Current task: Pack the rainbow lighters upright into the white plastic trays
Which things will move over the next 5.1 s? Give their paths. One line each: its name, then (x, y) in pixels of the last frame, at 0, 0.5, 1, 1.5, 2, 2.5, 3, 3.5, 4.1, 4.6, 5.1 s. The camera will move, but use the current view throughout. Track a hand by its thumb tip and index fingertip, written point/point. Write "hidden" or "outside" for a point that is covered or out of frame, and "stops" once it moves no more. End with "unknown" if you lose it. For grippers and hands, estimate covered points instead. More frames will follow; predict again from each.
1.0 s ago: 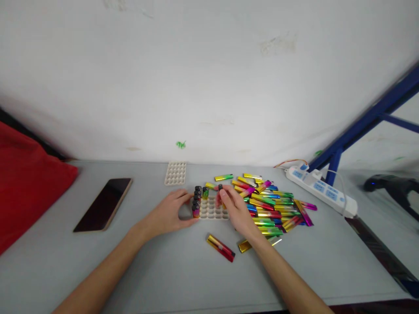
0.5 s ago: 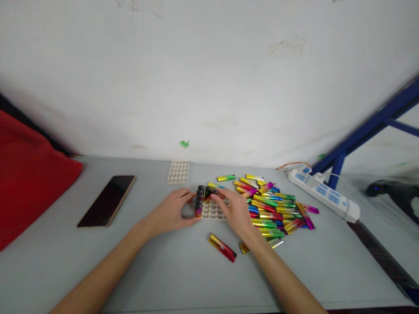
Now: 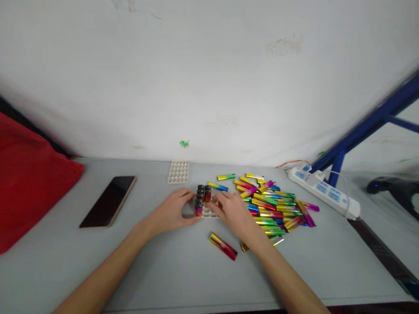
red and gold lighter: (223, 246) (222, 242) (242, 188) (237, 198) (236, 197) (215, 203) (208, 202) stops
green and gold lighter: (226, 177) (226, 177) (226, 177) (226, 177) (226, 177) (226, 177) (226, 177) (226, 176) (237, 187) (232, 196) (228, 205)
right hand: (208, 204)/(213, 206) (225, 244)/(225, 243) (241, 174)/(237, 183) (229, 185)/(236, 201) (225, 189)/(230, 202) (212, 200)/(214, 207) (203, 205)/(210, 205) (229, 177)/(227, 174) (234, 176)/(232, 183) (223, 192)/(225, 210) (218, 202)/(227, 215)

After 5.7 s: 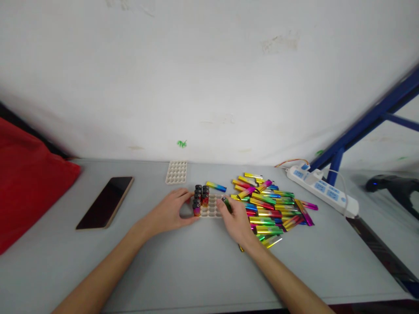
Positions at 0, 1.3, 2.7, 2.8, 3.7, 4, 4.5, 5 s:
green and gold lighter: (228, 205) (205, 205) stops
blue and gold lighter: (217, 187) (217, 187) (229, 195) (230, 200) (224, 197) (228, 205) (219, 202) (208, 209)
right hand: (216, 199)/(221, 212) (218, 197)/(217, 199) (220, 189)/(220, 199) (216, 194)/(224, 209) (215, 195)/(220, 207) (217, 200)/(225, 212) (214, 199)/(218, 208) (202, 214)/(208, 211)

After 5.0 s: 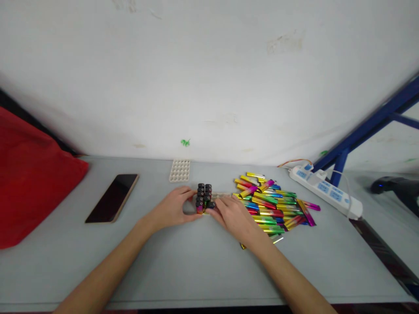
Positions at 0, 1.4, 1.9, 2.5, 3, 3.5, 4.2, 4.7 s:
white plastic tray: (215, 201) (213, 208) (213, 208) (212, 209) (213, 211) (212, 211) (212, 206) (211, 203)
magenta and gold lighter: hidden (241, 191) (239, 196) (237, 193) (218, 193) (213, 195) (213, 189) (213, 189)
right hand: (205, 211)/(211, 209) (236, 181)/(238, 189) (235, 179)/(236, 201) (236, 178)/(226, 193) (219, 190)/(219, 191) (212, 198)/(211, 193) (247, 185)/(245, 185) (242, 177)/(242, 179)

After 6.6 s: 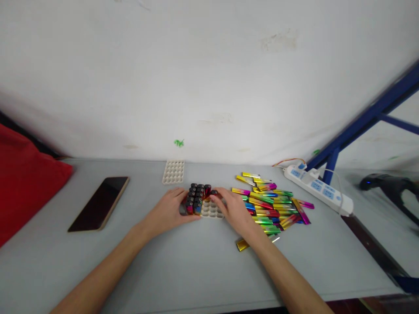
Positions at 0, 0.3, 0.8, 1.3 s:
right hand: (210, 195)/(208, 195) (206, 196)/(210, 198) (256, 189)/(254, 188) (259, 187)/(258, 184)

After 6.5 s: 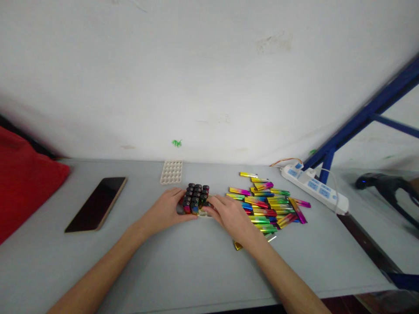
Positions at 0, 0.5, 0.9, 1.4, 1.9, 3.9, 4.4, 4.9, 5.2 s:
magenta and gold lighter: (240, 191) (240, 191) (240, 191) (235, 182) (233, 191) (201, 209) stops
silver and gold lighter: (248, 174) (248, 174) (248, 174) (248, 174) (248, 174) (249, 173) (243, 178) (231, 176) (230, 190)
right hand: (200, 208)/(204, 209) (232, 190)/(231, 192) (241, 191)/(239, 192) (234, 182)/(234, 182) (224, 185)/(225, 198) (252, 176)/(249, 173) (249, 182)/(244, 178) (231, 176)/(229, 176) (226, 178)/(223, 187)

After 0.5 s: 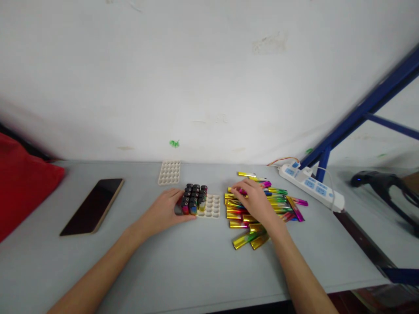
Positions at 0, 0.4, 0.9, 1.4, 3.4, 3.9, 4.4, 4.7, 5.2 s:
magenta and gold lighter: (238, 190) (238, 191) (233, 182) (232, 191) (199, 210) stops
silver and gold lighter: (247, 174) (247, 174) (247, 174) (247, 174) (248, 173) (241, 178) (229, 176) (228, 190) (226, 196)
right hand: (230, 190)/(230, 193) (240, 192)/(238, 192) (232, 182)/(232, 182) (222, 185)/(223, 199) (250, 176)/(247, 173) (247, 182)/(243, 178) (230, 177)/(227, 176) (224, 179)/(221, 188) (215, 189)/(225, 208)

